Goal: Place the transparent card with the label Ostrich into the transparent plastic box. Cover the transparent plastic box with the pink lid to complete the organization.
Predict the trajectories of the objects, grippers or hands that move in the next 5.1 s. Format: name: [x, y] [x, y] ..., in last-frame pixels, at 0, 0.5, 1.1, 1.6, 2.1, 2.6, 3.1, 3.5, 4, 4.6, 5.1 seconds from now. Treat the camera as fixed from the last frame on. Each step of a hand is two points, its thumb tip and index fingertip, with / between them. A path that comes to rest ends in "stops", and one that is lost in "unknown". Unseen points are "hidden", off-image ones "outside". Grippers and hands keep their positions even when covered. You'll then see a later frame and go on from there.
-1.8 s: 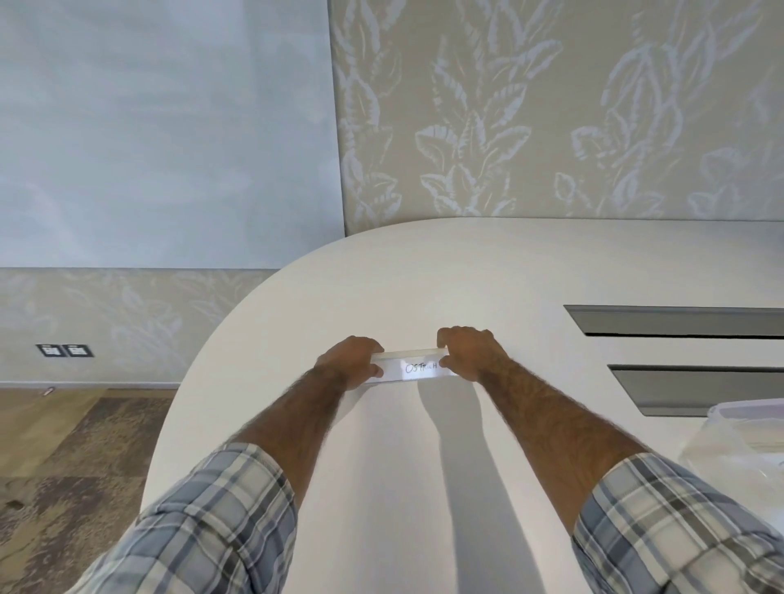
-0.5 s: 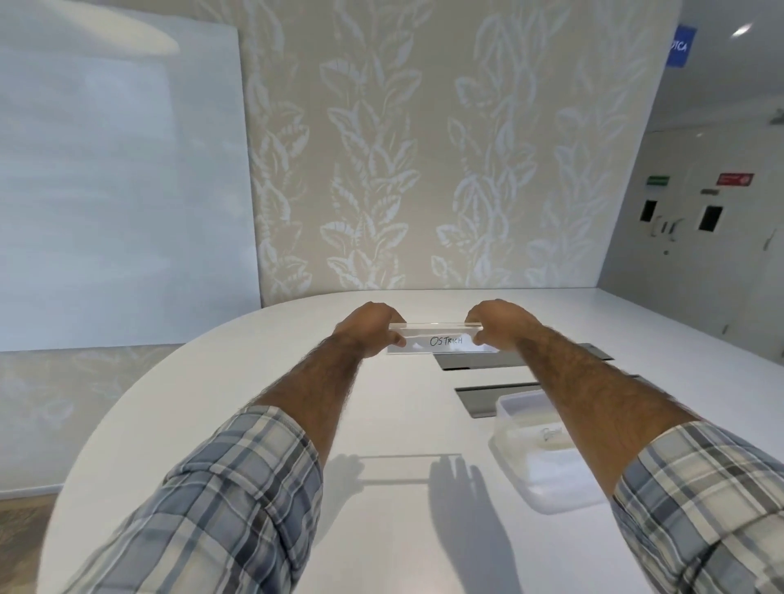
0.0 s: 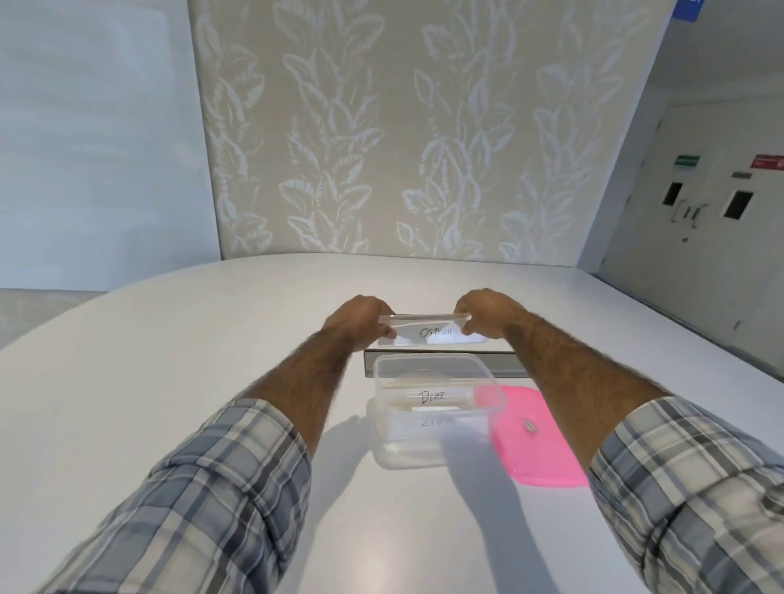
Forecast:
transparent card labeled Ostrich: [425, 329] [433, 366] [429, 380] [427, 388] [429, 393] [436, 395] stops
pink plastic lid: [534, 434] [534, 434] [534, 434] [534, 434] [534, 434] [534, 434] [534, 434] [534, 434] [540, 432] [551, 428] [576, 384]
left hand: [393, 337]/[393, 321] [402, 365]/[401, 349] [399, 381]/[399, 365] [398, 388]/[397, 370] [397, 383]/[398, 373] [453, 378]/[445, 352] [555, 444]/[549, 428] [549, 480]/[530, 468] [549, 463]/[506, 452] [539, 466]/[517, 456] [554, 394]/[550, 394]
right hand: [469, 332]/[461, 317] [473, 364]/[463, 348] [464, 374]/[456, 364] [461, 379]/[451, 370] [467, 377]/[456, 371] [506, 378]/[503, 362] [566, 416]/[564, 404] [544, 410]/[541, 389] [532, 414]/[525, 382] [551, 400]/[562, 403] [587, 352]/[582, 355]

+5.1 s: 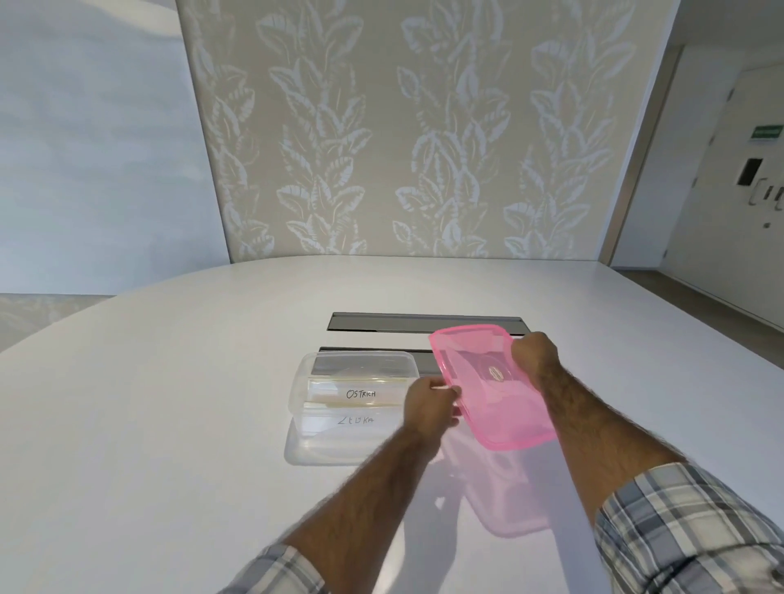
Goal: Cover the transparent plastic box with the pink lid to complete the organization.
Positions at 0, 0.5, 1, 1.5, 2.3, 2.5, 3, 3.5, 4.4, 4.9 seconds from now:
pink plastic lid: [495, 385] [397, 373] [356, 367] [352, 376] [347, 378] [345, 379] [351, 379] [356, 381] stops
transparent plastic box: [353, 408] [353, 408] [353, 408] [353, 408] [353, 408] [353, 408] [346, 426] [351, 429] [345, 433] [345, 436]
left hand: [457, 394]/[457, 394] [334, 348]/[331, 356] [296, 374]/[295, 377] [289, 383]/[281, 388] [302, 396]/[288, 407] [301, 400]/[290, 409] [305, 353]/[292, 352] [305, 361]/[301, 346] [305, 343]/[303, 349] [321, 335]/[308, 351]
right hand: [522, 350]/[522, 354] [396, 322]/[401, 335] [368, 350]/[392, 343] [364, 362]/[397, 352] [367, 357]/[409, 355] [367, 359]/[408, 361] [404, 359]/[415, 369] [422, 367]/[424, 379] [396, 343]/[405, 354] [391, 343]/[401, 361]

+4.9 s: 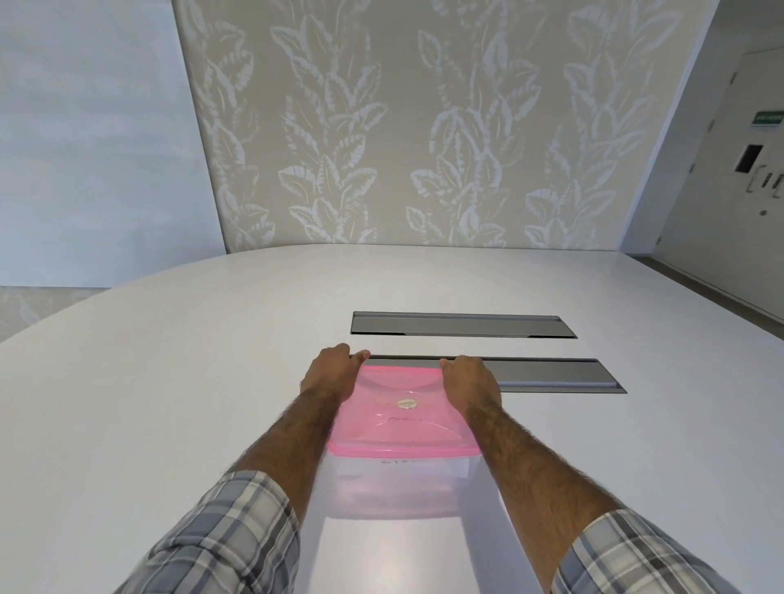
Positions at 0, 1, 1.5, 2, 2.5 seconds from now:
pink plastic lid: [404, 410] [403, 413] [401, 415] [402, 416] [398, 427]
transparent plastic box: [399, 472] [399, 471] [400, 478] [400, 480] [396, 491]
left hand: [363, 349]/[348, 368] [348, 351]/[342, 358] [325, 388]/[315, 408] [320, 398]/[322, 389] [372, 393]/[346, 363]
right hand: [445, 358]/[453, 377] [465, 371]/[458, 378] [457, 364]/[455, 376] [452, 363]/[452, 381] [400, 389]/[428, 360]

